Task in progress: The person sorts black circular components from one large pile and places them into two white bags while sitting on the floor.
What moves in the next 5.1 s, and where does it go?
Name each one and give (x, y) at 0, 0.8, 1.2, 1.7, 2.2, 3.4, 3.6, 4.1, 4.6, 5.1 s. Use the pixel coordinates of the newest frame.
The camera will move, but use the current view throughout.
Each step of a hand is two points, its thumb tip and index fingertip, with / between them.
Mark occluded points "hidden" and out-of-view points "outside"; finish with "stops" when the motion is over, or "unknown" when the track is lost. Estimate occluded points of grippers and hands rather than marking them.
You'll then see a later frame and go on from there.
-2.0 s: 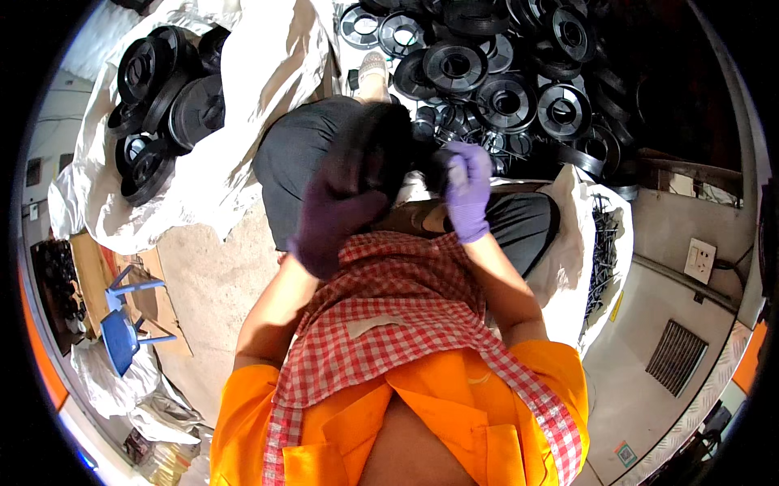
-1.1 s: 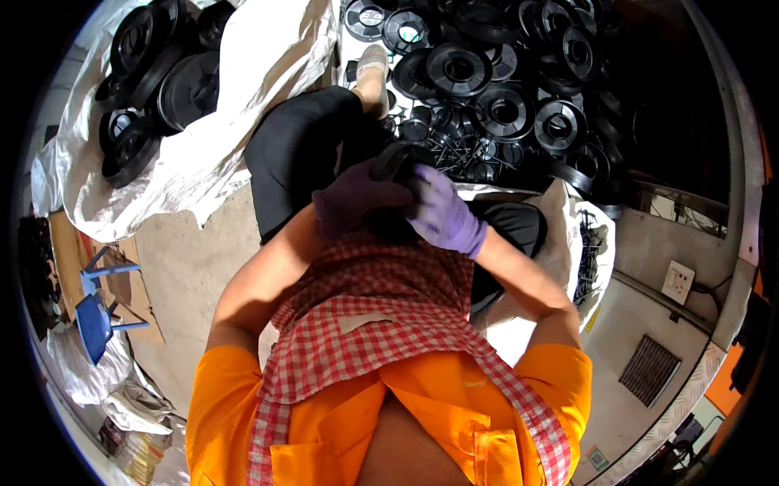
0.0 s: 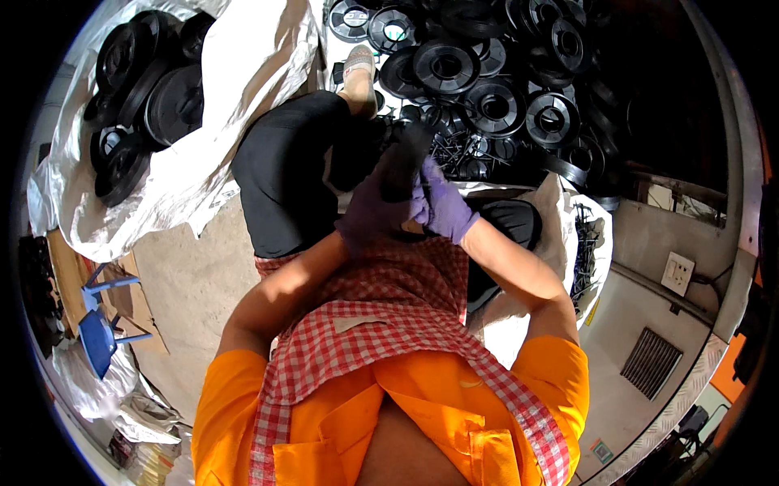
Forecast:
black plastic spool: (493, 107) (431, 125) (357, 104) (393, 161) (390, 163) hidden hidden hidden hidden hidden
black plastic spool: (446, 67) (446, 67) (446, 67) (446, 67) (446, 67) (433, 70) (391, 76) (363, 89) (409, 147) (394, 192)
left hand: (414, 200)/(400, 146) (434, 165)/(409, 121) (390, 131)/(373, 118) (405, 161)/(413, 145) (401, 176)/(410, 152) (350, 72)/(348, 53) (375, 96)/(368, 85) (384, 96)/(371, 87) (419, 147)/(426, 129) (393, 198)/(404, 174)
right hand: (413, 173)/(410, 171) (469, 106)/(448, 113) (399, 152)/(396, 133) (405, 185)/(399, 153) (408, 181)/(400, 165) (437, 98)/(435, 78) (394, 133)/(401, 105) (417, 124)/(421, 128) (413, 177)/(427, 155) (411, 207)/(395, 194)

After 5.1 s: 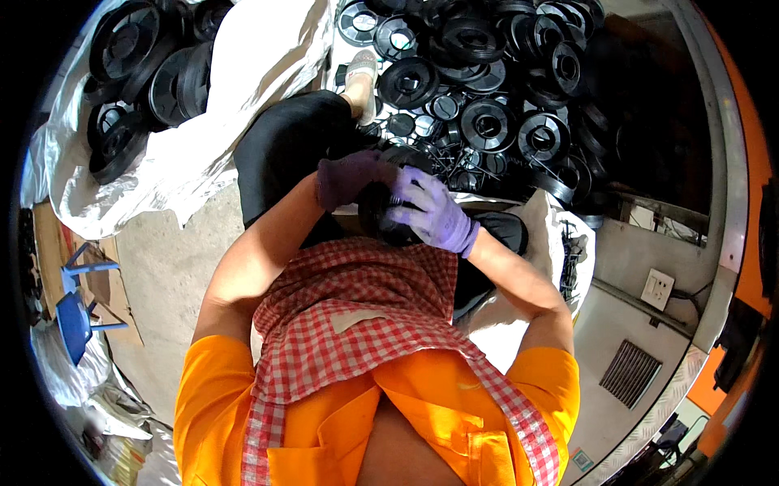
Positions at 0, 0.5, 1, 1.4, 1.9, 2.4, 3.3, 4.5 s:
black plastic spool: (397, 194) (391, 164) (390, 121) (130, 34) stops
black plastic spool: (408, 83) (408, 83) (408, 83) (410, 82) (425, 104) (382, 114) (399, 165) hidden
left hand: (395, 200)/(407, 178) (405, 193)/(410, 154) (386, 168)/(375, 122) (379, 100)/(382, 85) (406, 142)/(393, 133) (385, 120)/(387, 108) (409, 208)/(414, 171) outside
right hand: (411, 211)/(399, 196) (403, 189)/(410, 157) (409, 169)/(402, 154) (428, 111)/(426, 80) (434, 145)/(442, 129) (489, 133)/(485, 119) (412, 186)/(403, 168) (488, 148)/(489, 136)

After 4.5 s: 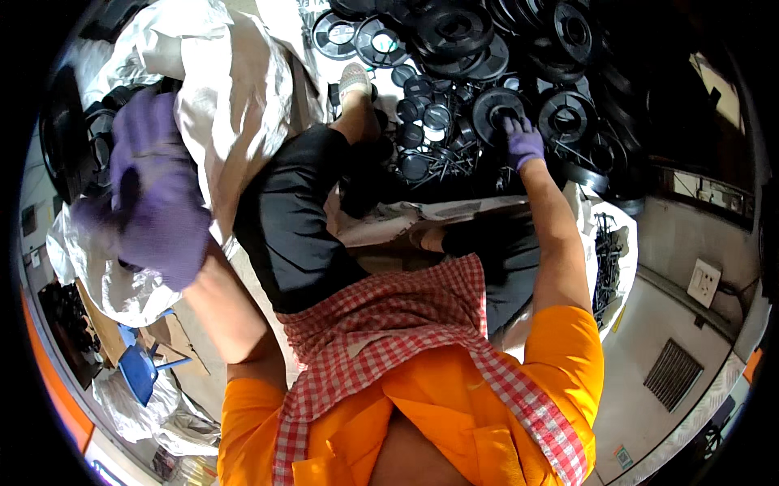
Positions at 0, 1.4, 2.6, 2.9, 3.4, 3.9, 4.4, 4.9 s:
black plastic spool: (63, 140) (151, 201) stops
black plastic spool: (500, 117) (388, 204) (81, 143) hidden hidden hidden hidden hidden
black plastic spool: (585, 175) (585, 175) (568, 169) (416, 182) (353, 136) (397, 177) (396, 205) (395, 203)
left hand: (121, 166)/(137, 106) (413, 221)/(403, 182) (367, 174)/(358, 135) (423, 200)/(417, 182) (382, 158)/(377, 149) (419, 208)/(408, 155) (414, 242)/(398, 182) (405, 251)/(413, 210)
right hand: (503, 136)/(500, 122) (407, 198)/(422, 174) (556, 177)/(557, 159) (440, 139)/(432, 109) (423, 185)/(424, 173) (417, 167)/(406, 153) (414, 203)/(401, 193) (429, 200)/(400, 193)

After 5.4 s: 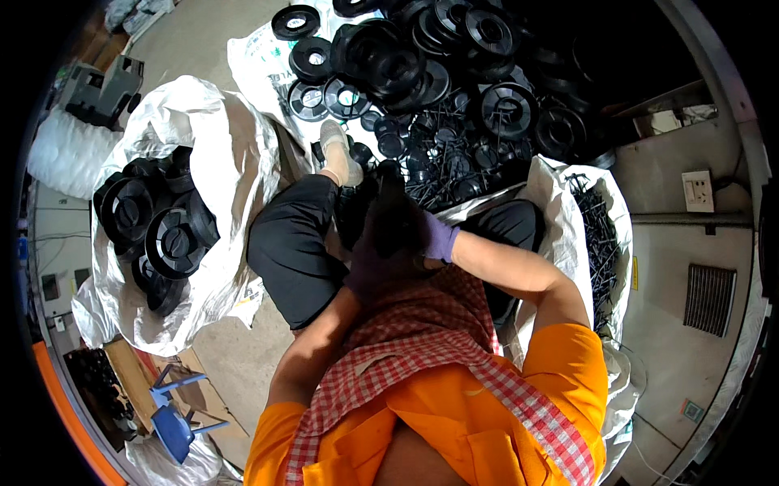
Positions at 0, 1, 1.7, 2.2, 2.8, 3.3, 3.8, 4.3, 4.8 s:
black plastic spool: (393, 219) hidden (143, 167) (143, 167) (143, 167) (143, 167) (143, 167) hidden hidden
black plastic spool: (508, 109) (479, 133) (362, 181) (384, 226) (391, 235) (390, 214) (121, 189) (167, 205) (167, 205)
black plastic spool: hidden hidden hidden hidden hidden hidden (375, 153) (390, 171) (383, 177)
left hand: (401, 243)/(380, 201) (404, 191)/(379, 162) (390, 187)/(371, 179) (382, 230)/(390, 208) (411, 274)/(410, 236) (411, 255)/(402, 216) (130, 209)/(151, 161) (389, 195)/(367, 171) (360, 177)/(355, 166)
right hand: (387, 231)/(378, 208) (500, 113)/(488, 101) (397, 170)/(406, 162) (401, 244)/(387, 227) (402, 256)/(390, 227) (404, 223)/(399, 206) (383, 144)/(401, 129) (393, 161)/(391, 167) (425, 164)/(423, 159)

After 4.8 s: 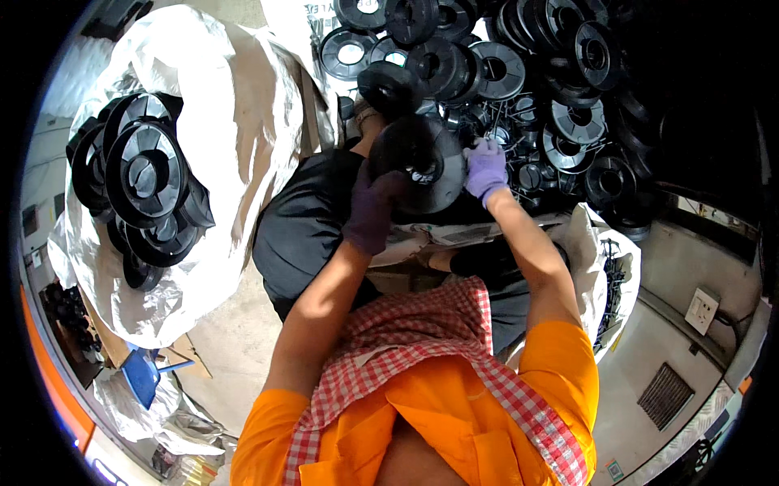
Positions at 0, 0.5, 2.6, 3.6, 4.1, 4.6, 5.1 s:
black plastic spool: (417, 164) (423, 185) (102, 157) (171, 246) stops
black plastic spool: (389, 89) (389, 89) (389, 89) (365, 145) (412, 250) (407, 229) (414, 215)
left hand: (401, 176)/(395, 152) (433, 254)/(409, 191) (129, 271)/(140, 172) (396, 165)/(386, 146) (406, 248)/(424, 235) (421, 272)/(414, 213) (416, 266)/(410, 216)
right hand: (467, 162)/(465, 154) (437, 206)/(437, 175) (426, 122)/(435, 111) (416, 159)/(440, 132) (430, 259)/(407, 253) (420, 253)/(423, 214) (434, 220)/(418, 206)

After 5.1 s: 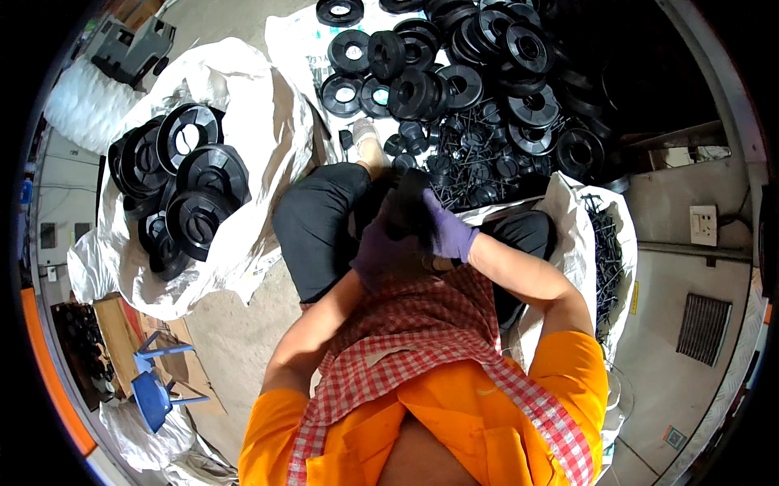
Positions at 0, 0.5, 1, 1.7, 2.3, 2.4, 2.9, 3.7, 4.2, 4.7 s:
black plastic spool: (405, 209) (139, 221) stops
black plastic spool: (409, 94) (409, 94) (402, 134) (379, 143) (400, 192) (399, 194) (401, 217) (394, 205) (391, 202) (255, 127)
left hand: (407, 233)/(396, 192) (315, 147)/(317, 128) (393, 164)/(388, 159) (394, 166)/(388, 161) (400, 177)/(410, 175) (403, 186)/(411, 181) (414, 225)/(418, 205) (415, 231)/(405, 194) (413, 222)/(406, 192) (298, 177)/(263, 155)
right hand: (417, 197)/(405, 195) (414, 115)/(432, 106) (399, 148)/(405, 142) (421, 148)/(440, 140) (423, 210)/(416, 198) (419, 217)/(421, 195) (417, 243)/(410, 213) (419, 229)/(419, 190) (417, 231)/(411, 193) (420, 147)/(423, 155)

